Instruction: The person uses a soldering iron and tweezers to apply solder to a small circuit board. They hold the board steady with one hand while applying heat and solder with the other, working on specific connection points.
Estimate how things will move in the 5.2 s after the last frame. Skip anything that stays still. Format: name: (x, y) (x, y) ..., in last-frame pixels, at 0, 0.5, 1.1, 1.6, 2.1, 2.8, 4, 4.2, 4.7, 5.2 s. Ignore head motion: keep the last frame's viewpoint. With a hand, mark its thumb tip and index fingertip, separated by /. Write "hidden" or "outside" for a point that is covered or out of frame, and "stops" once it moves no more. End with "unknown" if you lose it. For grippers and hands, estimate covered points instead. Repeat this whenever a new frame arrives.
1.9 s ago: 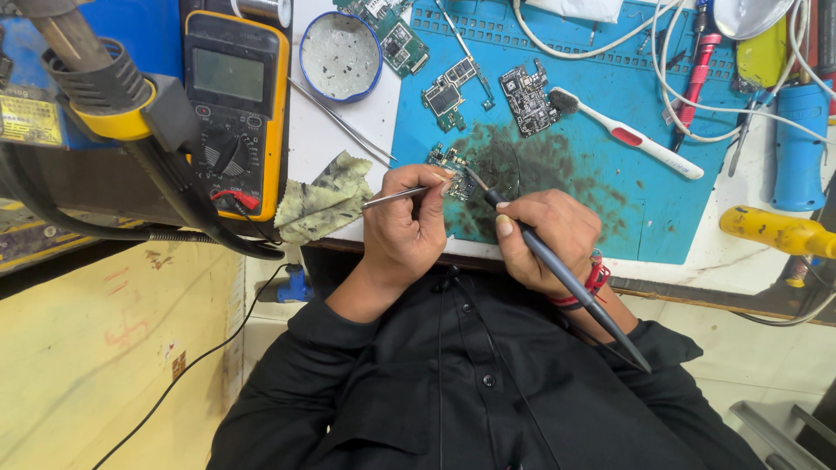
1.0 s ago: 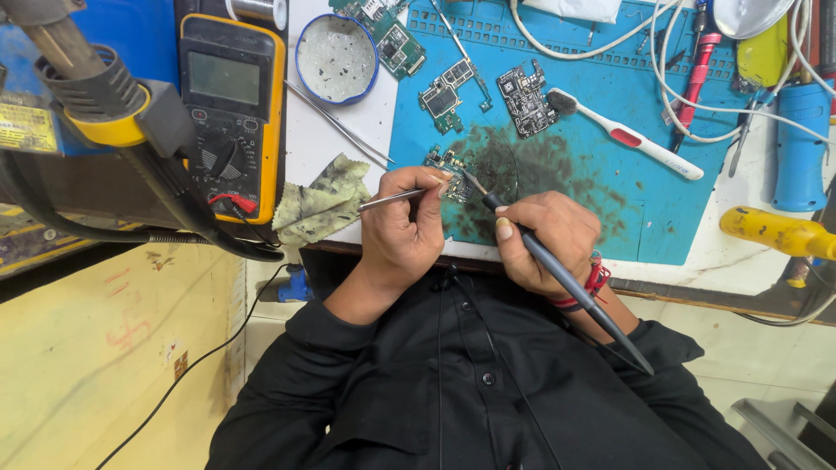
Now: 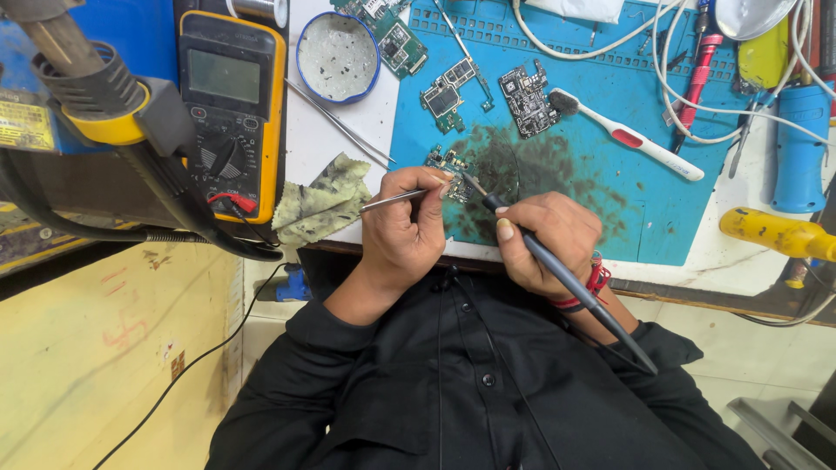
grey soldering iron: (551, 262) (498, 220) (564, 262) (557, 263) (557, 264) (555, 263) (562, 266) stops
metal tweezers: (402, 196) (379, 204) (392, 181) (400, 183) stops
left hand: (443, 185)/(431, 177) (415, 188)/(403, 184) (432, 172)/(417, 166) (437, 173)/(424, 167) stops
right hand: (504, 215)/(509, 211) (473, 206)/(475, 175) (499, 213)/(509, 203) (491, 213)/(501, 204) (491, 213)/(503, 207) (490, 213)/(501, 204) (498, 215)/(507, 213) stops

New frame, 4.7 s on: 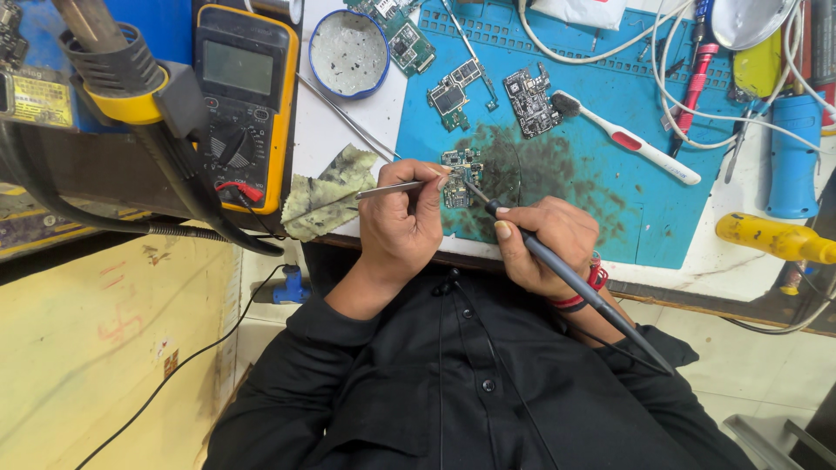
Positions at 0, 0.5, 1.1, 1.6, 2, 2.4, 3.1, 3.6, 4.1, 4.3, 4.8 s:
grey soldering iron: (562, 268) (566, 269) (562, 269) (561, 268) (560, 268) (563, 268) (563, 267) (564, 269) (563, 268) (561, 268) (495, 219)
metal tweezers: (402, 187) (402, 188) (405, 191) (405, 190) (405, 191) (405, 191) (406, 191) (406, 191) (406, 190) (406, 190) (375, 193)
left hand: (441, 176)/(429, 170) (442, 177)/(428, 171) (444, 180)/(432, 174) (444, 180)/(432, 174) (445, 181)/(433, 175) (444, 180)/(432, 174) (445, 181)/(433, 175) (444, 180)/(432, 174) (445, 180)/(434, 174) (445, 180)/(433, 174) (412, 184)/(395, 174)
right hand: (499, 216)/(509, 214) (504, 216)/(512, 214) (499, 217)/(510, 215) (498, 217)/(507, 216) (499, 217)/(509, 215) (502, 216)/(512, 214) (503, 215)/(511, 214) (502, 215)/(510, 216) (502, 216)/(509, 214) (504, 214)/(510, 215) (475, 216)/(472, 170)

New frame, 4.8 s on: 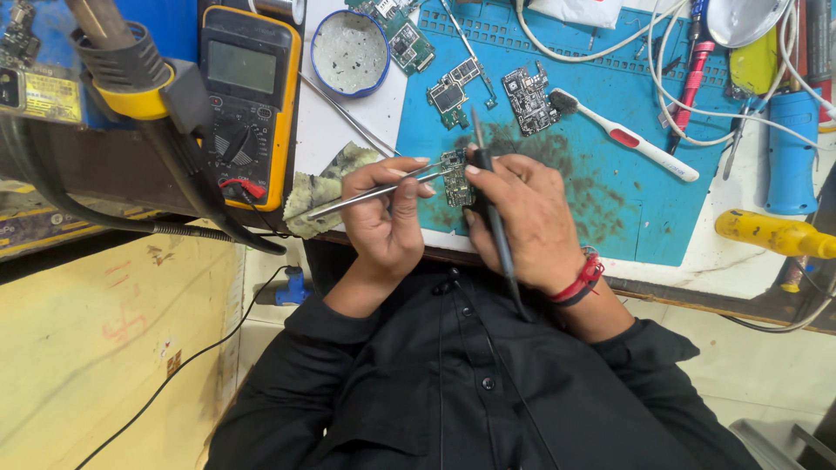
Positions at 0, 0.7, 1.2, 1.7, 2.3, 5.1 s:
grey soldering iron: (495, 217) (543, 230) (569, 266) (567, 266) (564, 267) hidden
metal tweezers: (376, 192) (398, 185) (403, 186) (403, 185) (404, 186) (375, 240)
left hand: (413, 182)/(396, 172) (440, 177)/(425, 171) (442, 177)/(431, 171) (443, 177)/(431, 170) (444, 177)/(430, 172) (417, 231)/(410, 216)
right hand: (475, 214)/(472, 168) (514, 201)/(527, 188) (509, 215)/(516, 212) (507, 215)/(514, 214) (507, 217)/(512, 214) outside

